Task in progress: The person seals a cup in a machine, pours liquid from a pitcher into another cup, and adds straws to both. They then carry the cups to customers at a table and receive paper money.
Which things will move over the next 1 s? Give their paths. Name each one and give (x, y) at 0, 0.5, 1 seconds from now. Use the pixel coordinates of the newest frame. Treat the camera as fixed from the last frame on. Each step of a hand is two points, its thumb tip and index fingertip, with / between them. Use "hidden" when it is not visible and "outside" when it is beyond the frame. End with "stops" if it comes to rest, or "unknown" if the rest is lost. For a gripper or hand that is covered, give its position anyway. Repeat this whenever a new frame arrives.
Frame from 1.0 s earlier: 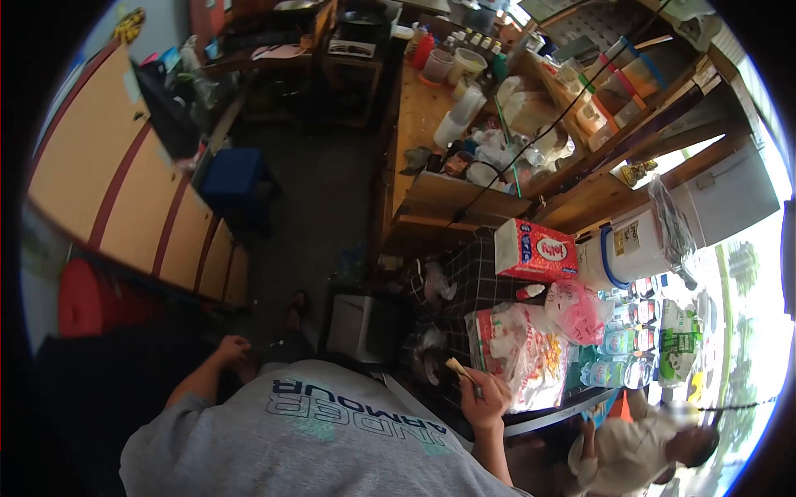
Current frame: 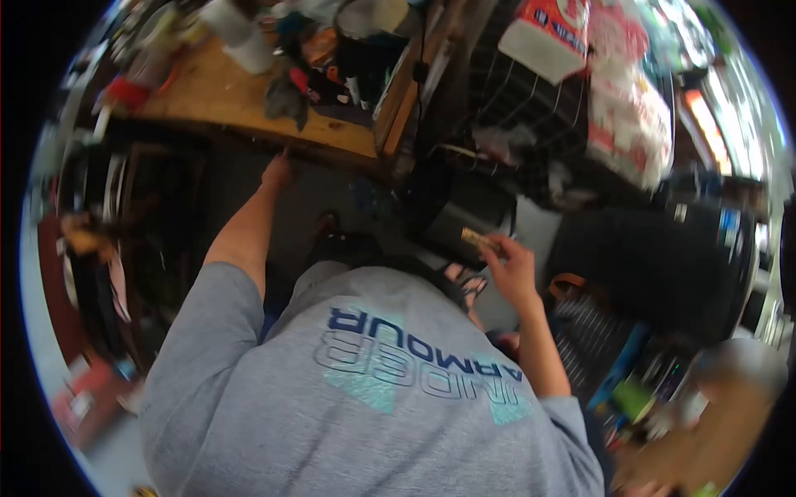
folded paper money: (476, 239) (332, 212) hidden
wooden drawer: (298, 148) (297, 155) (284, 171)
left hand: (295, 172)/(289, 145) (287, 182)/(290, 170) (292, 206)/(290, 195)
right hand: (481, 246)/(482, 239) (335, 220)/(336, 212) (278, 172)/(293, 154)

